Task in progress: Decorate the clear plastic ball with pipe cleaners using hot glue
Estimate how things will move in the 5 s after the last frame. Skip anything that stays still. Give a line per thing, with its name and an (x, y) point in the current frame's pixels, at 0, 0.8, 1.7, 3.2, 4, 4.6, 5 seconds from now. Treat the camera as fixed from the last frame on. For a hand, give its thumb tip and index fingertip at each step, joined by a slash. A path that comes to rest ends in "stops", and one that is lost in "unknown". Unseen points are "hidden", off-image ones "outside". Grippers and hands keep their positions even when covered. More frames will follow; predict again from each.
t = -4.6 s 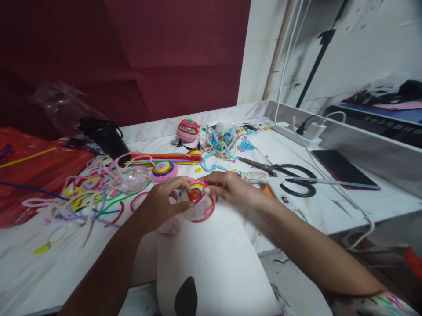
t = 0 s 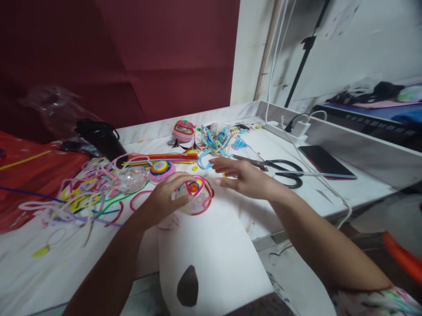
white hot glue gun with orange trigger: (253, 175) (253, 175) (274, 173) (243, 197) (239, 202) (235, 204) (236, 204)
left hand: (192, 195)/(196, 181) (195, 190)/(193, 174) (190, 193)/(189, 176) (187, 193)/(186, 182) stops
right hand: (214, 182)/(207, 163) (272, 191)/(275, 179) (279, 189)/(286, 189) (243, 223)/(231, 215) (242, 227)/(229, 218) (240, 228)/(228, 222) (241, 228)/(233, 228)

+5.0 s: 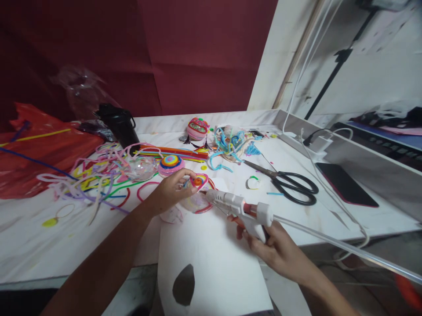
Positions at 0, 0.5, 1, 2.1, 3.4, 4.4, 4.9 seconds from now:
white hot glue gun with orange trigger: (243, 210) (241, 210) (239, 210) (241, 210) (273, 186) (268, 183) (268, 183)
left hand: (197, 189)/(196, 181) (197, 188)/(195, 180) (197, 188)/(195, 180) (197, 189)/(195, 180) (198, 188)/(194, 177) (198, 194)/(197, 178) (196, 199)/(199, 180)
right hand: (248, 235)/(239, 233) (244, 235)/(235, 227) (244, 234)/(234, 230) (246, 235)/(237, 228) (272, 201)/(275, 201) (218, 187)/(213, 176) (204, 197)/(201, 171)

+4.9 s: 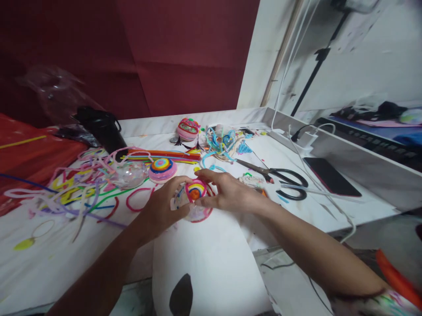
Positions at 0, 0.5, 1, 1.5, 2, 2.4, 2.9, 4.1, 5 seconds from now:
clear plastic ball with rainbow pipe cleaner decorations: (194, 200) (197, 203) (200, 204) (203, 206) (206, 209) (208, 211) (208, 210) (215, 209) (216, 211)
left hand: (189, 205)/(192, 184) (194, 208)/(196, 186) (196, 214)/(200, 188) (196, 218)/(206, 193) (194, 226)/(210, 198) (193, 227)/(213, 205) (197, 224)/(208, 194) (205, 208)/(203, 196) (200, 211)/(203, 213)
right hand: (198, 202)/(193, 175) (200, 208)/(199, 175) (212, 201)/(209, 182) (217, 203)/(212, 180) (219, 204)/(211, 186) (222, 210)/(214, 193) (223, 208)/(214, 195) (232, 221)/(230, 213) (231, 234)/(232, 222)

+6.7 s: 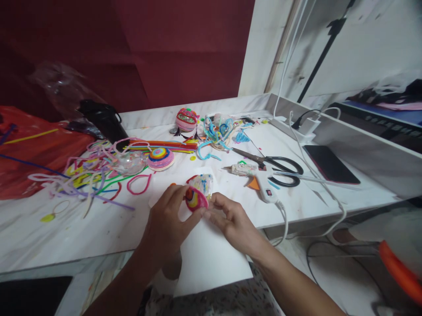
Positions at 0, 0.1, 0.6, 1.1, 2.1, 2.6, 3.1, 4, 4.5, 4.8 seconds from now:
white hot glue gun with orange trigger: (253, 176) (253, 176) (253, 176) (253, 176) (253, 176) (256, 173) (254, 178) (247, 196) (248, 197) (254, 203)
right hand: (201, 211)/(204, 214) (202, 212)/(204, 214) (204, 212)/(204, 214) (204, 214)/(202, 215) (261, 187)/(265, 182) (263, 184)/(268, 184) unknown

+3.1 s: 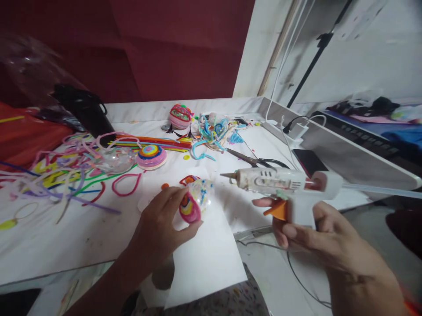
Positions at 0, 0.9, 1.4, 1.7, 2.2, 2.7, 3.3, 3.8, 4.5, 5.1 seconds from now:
white hot glue gun with orange trigger: (252, 181) (249, 201) (250, 201) (257, 208) (251, 202) (245, 200) (261, 216) (262, 215) (257, 205) (255, 205)

